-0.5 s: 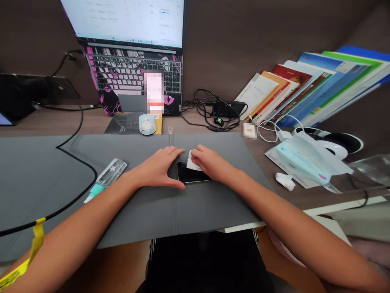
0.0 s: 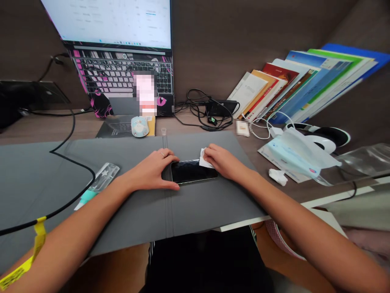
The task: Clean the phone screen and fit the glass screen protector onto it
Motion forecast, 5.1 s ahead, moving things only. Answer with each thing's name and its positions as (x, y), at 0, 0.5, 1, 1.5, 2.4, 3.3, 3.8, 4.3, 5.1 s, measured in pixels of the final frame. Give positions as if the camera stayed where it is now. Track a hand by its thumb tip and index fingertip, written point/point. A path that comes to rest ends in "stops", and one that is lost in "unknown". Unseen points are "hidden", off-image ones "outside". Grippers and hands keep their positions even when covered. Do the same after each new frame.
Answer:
white cleaning wipe: (205, 160) (179, 164) (205, 160) (180, 166) (201, 162) (201, 165) (214, 180) (211, 167) (215, 178)
left hand: (180, 187)/(181, 162) (181, 187)/(182, 151) (181, 187)/(181, 154) (182, 186)/(173, 165) (181, 187)/(173, 166) (182, 187)/(172, 168) (181, 188)/(172, 169) (182, 187)/(172, 167) (182, 189)/(179, 164)
right hand: (205, 157)/(207, 162) (178, 161)/(179, 165) (204, 157)/(206, 161) (179, 163)/(178, 164) (195, 192)/(194, 159) (189, 197)/(194, 164) (201, 216)/(208, 177) (197, 196)/(205, 163) (203, 199)/(212, 177)

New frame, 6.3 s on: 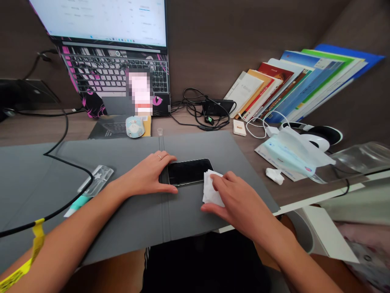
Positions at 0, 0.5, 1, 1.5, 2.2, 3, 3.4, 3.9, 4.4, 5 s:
white cleaning wipe: (212, 187) (200, 169) (179, 172) (188, 179) (177, 182) (181, 189) (201, 184) (183, 183) (196, 180) (175, 185)
left hand: (179, 191)/(178, 162) (178, 191)/(178, 161) (176, 188)/(173, 162) (176, 192)/(172, 166) (175, 191)/(174, 165) (175, 190)/(175, 166) (176, 191)/(174, 165) (176, 191)/(175, 165) (176, 192)/(175, 165) (176, 194)/(171, 171)
right hand: (202, 206)/(212, 187) (196, 179)/(205, 172) (185, 172)/(181, 173) (191, 174)/(191, 179) (179, 176)/(182, 179) (178, 182)/(184, 185) (199, 177)/(203, 178) (183, 177)/(185, 178) (193, 175)/(196, 175) (175, 178)/(176, 178)

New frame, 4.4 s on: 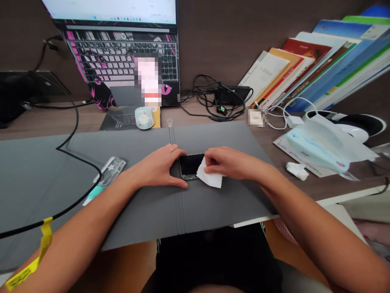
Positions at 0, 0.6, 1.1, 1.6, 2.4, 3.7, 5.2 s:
white cleaning wipe: (209, 175) (187, 179) (214, 171) (186, 178) (214, 161) (201, 158) (222, 158)
left hand: (189, 187)/(187, 159) (190, 189)/(183, 164) (189, 188)/(187, 158) (189, 187)/(182, 165) (189, 181)/(186, 158) (188, 182)/(186, 151) (189, 182)/(187, 158)
right hand: (207, 169)/(209, 169) (187, 172)/(189, 172) (214, 165)/(217, 167) (185, 170)/(186, 171) (214, 156)/(217, 156) (201, 154)/(203, 154) (221, 153)/(225, 153)

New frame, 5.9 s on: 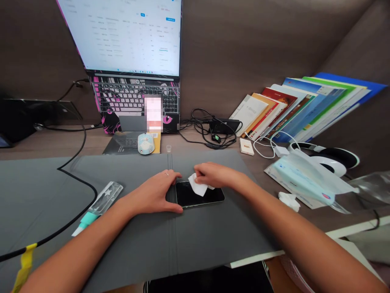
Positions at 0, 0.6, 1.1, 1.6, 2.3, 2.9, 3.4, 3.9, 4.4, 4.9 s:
white cleaning wipe: (199, 185) (195, 186) (192, 186) (203, 184) (215, 183) (183, 194) (210, 205) (193, 209) (194, 212) (219, 194)
right hand: (198, 181)/(199, 181) (195, 181)/(198, 182) (193, 181)/(196, 182) (204, 179)/(206, 182) (213, 178)/(218, 180) (184, 187)/(185, 188) (208, 196)/(214, 200) (194, 200)/(197, 203) (193, 202)/(198, 206) (215, 189)/(223, 191)

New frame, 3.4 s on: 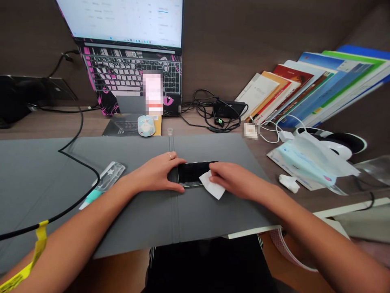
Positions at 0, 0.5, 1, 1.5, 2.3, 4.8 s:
white cleaning wipe: (212, 186) (195, 189) (196, 192) (221, 176) (225, 144) (219, 144)
right hand: (211, 178)/(217, 181) (197, 181)/(200, 184) (195, 183)/(201, 186) (218, 171)/(226, 173) (226, 140)/(228, 142) unknown

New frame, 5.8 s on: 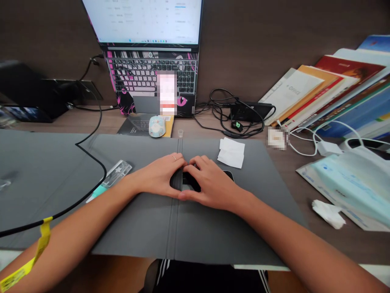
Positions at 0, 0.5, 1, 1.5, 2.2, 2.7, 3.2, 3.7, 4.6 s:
left hand: (189, 199)/(182, 175) (188, 198)/(183, 176) (188, 200)/(182, 176) (188, 200)/(182, 176) (188, 200)/(183, 177) (189, 200)/(184, 176) (189, 199)/(183, 176) (188, 196)/(190, 174) (181, 155)/(184, 159)
right hand: (178, 199)/(183, 174) (175, 205)/(184, 175) (174, 207)/(185, 176) (173, 207)/(186, 174) (174, 207)/(186, 175) (175, 206)/(185, 174) (175, 212)/(184, 174) (217, 154)/(215, 158) (230, 147)/(226, 147)

